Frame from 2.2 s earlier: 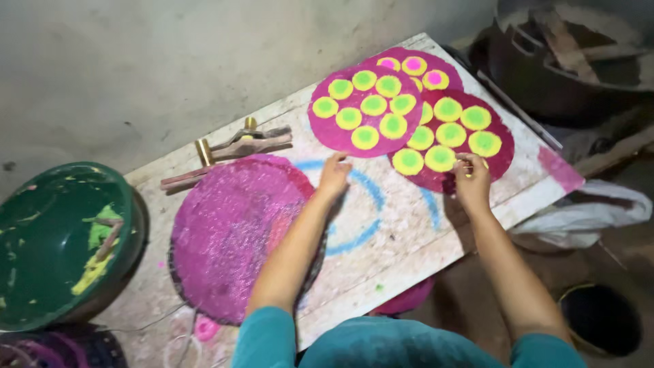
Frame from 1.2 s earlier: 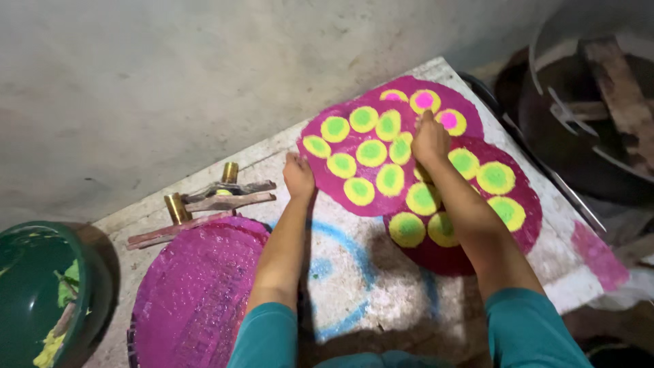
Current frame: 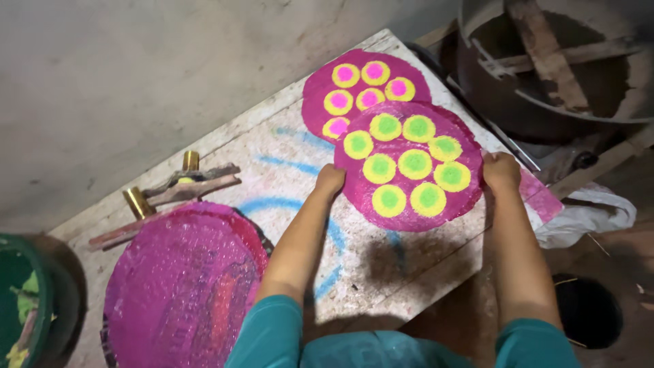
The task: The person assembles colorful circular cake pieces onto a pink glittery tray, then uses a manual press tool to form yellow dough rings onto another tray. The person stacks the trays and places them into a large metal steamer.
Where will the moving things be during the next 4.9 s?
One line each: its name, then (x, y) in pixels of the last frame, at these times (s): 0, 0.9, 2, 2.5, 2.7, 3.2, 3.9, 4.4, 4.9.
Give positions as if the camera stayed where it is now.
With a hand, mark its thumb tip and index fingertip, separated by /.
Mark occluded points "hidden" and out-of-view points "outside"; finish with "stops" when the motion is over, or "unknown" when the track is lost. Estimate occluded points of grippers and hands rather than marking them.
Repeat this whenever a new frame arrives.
pink sheet with green-centered yellow cakes: (411, 167) (411, 161) (410, 164) (391, 186) (293, 236) outside outside outside outside
left hand: (344, 165)/(341, 171) (347, 169)/(349, 165) (357, 159)/(349, 152) (314, 178)/(306, 167) (204, 239)/(194, 218) outside outside outside outside
right hand: (484, 151)/(489, 159) (444, 101)/(447, 98) (471, 145)/(478, 143) unknown

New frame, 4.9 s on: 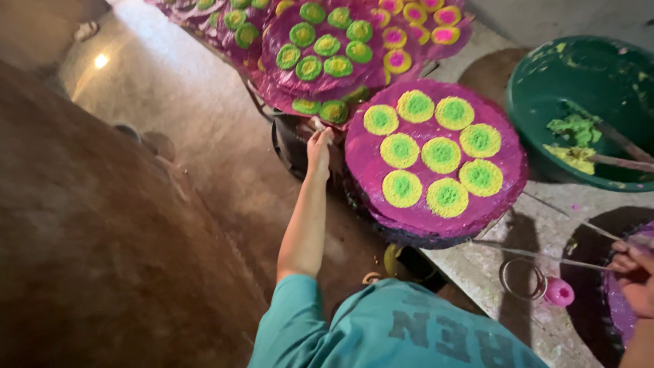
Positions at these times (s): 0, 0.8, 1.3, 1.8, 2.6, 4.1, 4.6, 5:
pink sheet with green-centered yellow cakes: (437, 156) (457, 195) outside outside hidden hidden hidden hidden
stack of dark steamer trays with string handles: (429, 194) (492, 244) hidden outside hidden hidden hidden hidden
left hand: (328, 125)/(332, 127) (383, 91)/(391, 81) unknown
right hand: (625, 232)/(624, 234) (611, 256)/(622, 249) unknown

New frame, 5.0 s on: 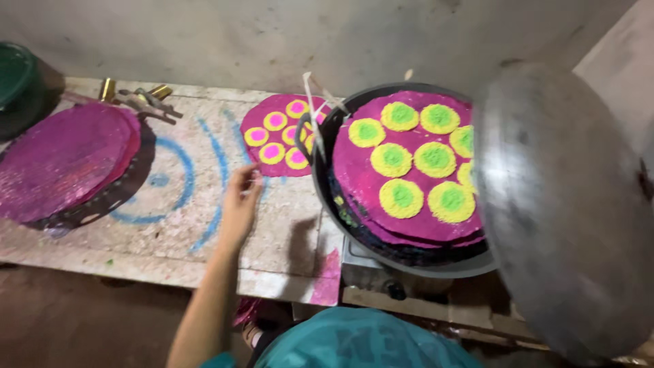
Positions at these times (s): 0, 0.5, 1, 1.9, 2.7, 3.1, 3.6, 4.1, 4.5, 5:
large metal steamer lid: (567, 210) (420, 183) (400, 194) (349, 201) hidden hidden hidden hidden hidden hidden
green plastic basin: (12, 90) (12, 90) (12, 90) (12, 90) (12, 90) (12, 90) (12, 90) (12, 90) outside outside
wooden dough press with brass cylinder: (149, 100) (149, 100) (149, 100) (149, 100) (149, 100) (149, 100) (154, 115) (145, 113) (157, 120) hidden
left hand: (261, 184)/(255, 168) (305, 209)/(288, 193) (322, 219)/(294, 201) (246, 303)/(245, 284) outside outside outside outside outside outside
right hand: (571, 146)/(581, 153) (419, 102)/(436, 107) (399, 116)/(419, 127) unknown

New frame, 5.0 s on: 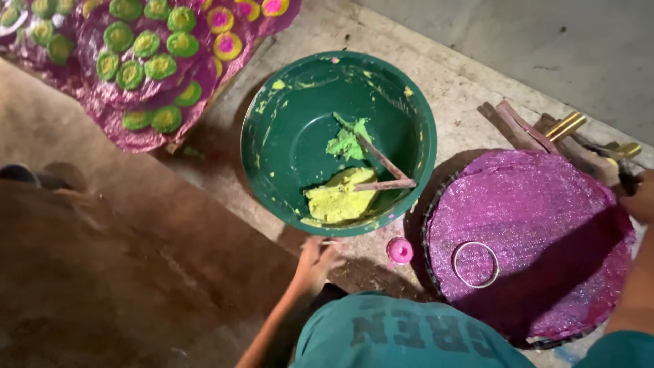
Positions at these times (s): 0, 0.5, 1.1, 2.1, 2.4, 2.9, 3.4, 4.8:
green plastic basin: (338, 143) (381, 169) stops
wooden dough press with brass cylinder: hidden hidden (403, 348) (307, 160) (305, 167) (309, 168) (290, 164) (350, 171)
wooden spatula with green-stained tip: (378, 155) (378, 155) (378, 155) (402, 151) (433, 166) (433, 154) (488, 157) (488, 157)
wooden spatula with yellow-stained tip: (383, 185) (383, 185) (383, 185) (383, 185) (383, 185) (383, 185) (383, 185) (444, 246)
lump of yellow dough: (340, 198) (340, 198) (340, 198) (340, 198) (340, 198) (340, 198) (340, 198) (374, 230)
lump of green dough: (348, 141) (348, 141) (348, 141) (379, 159) (376, 152) (391, 150) (406, 157) (406, 157)
left hand: (336, 248)/(335, 232) (436, 289)/(448, 256) (404, 315)/(406, 309) (321, 178)/(309, 158) (322, 182)/(310, 164) (326, 185)/(318, 168) (314, 179)/(302, 164) (347, 183)/(333, 141)

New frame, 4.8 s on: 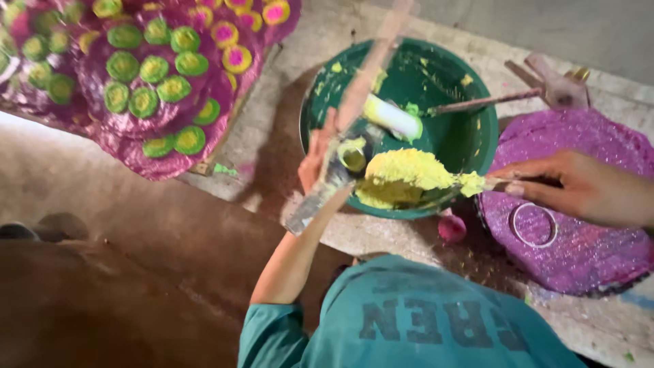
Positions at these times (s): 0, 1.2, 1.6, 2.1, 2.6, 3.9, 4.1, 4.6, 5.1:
wooden dough press with brass cylinder: (355, 143) (354, 140) (356, 130) (348, 101) (373, 107) (387, 160) (336, 132) (357, 120) (342, 108)
wooden spatula with yellow-stained tip: (465, 182) (422, 165) (417, 153) (404, 154) (432, 133) (427, 149) (426, 152) (409, 138) (428, 178)
left hand: (354, 152)/(334, 111) (348, 150)/(349, 127) (360, 136)/(347, 101) (361, 112)/(317, 67) (350, 102)/(354, 61) (385, 173)/(386, 133) (354, 149)/(345, 121) (365, 138)/(349, 100) (364, 144)/(359, 120)
right hand: (499, 192)/(479, 178) (471, 184)/(447, 163) (461, 174)/(446, 154) (436, 177)/(428, 154) (453, 155)/(442, 136) (429, 187)/(425, 175) (468, 180)/(443, 148) (427, 174)/(420, 151) (440, 175)/(431, 144)

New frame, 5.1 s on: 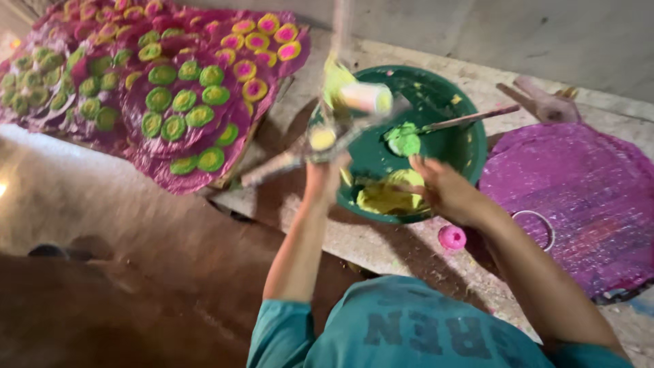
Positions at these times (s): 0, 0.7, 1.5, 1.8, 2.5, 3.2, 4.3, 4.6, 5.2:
white ring mold: (531, 232) (531, 232) (531, 232) (531, 232) (531, 232) (531, 232) (531, 232) (531, 232) (594, 232)
wooden dough press with brass cylinder: (329, 125) (611, 307) (620, 265) (631, 252) (567, 225) (560, 216) outside outside outside
round tray covered with glittery pink sheets: (570, 212) (570, 212) (570, 212) (570, 212) (570, 212) (570, 212) (554, 206) (550, 184) (576, 184)
left hand: (350, 156)/(344, 134) (559, 308)/(558, 278) (529, 177)/(591, 140) (522, 193)/(575, 149) (466, 165)/(488, 158) (472, 150)/(497, 150) (456, 201)/(443, 190) (459, 213)/(458, 205) (568, 263)/(559, 197)
right hand: (421, 181)/(410, 153) outside outside/(633, 317) outside (638, 244)/(611, 269) (612, 240)/(594, 257) outside outside outside

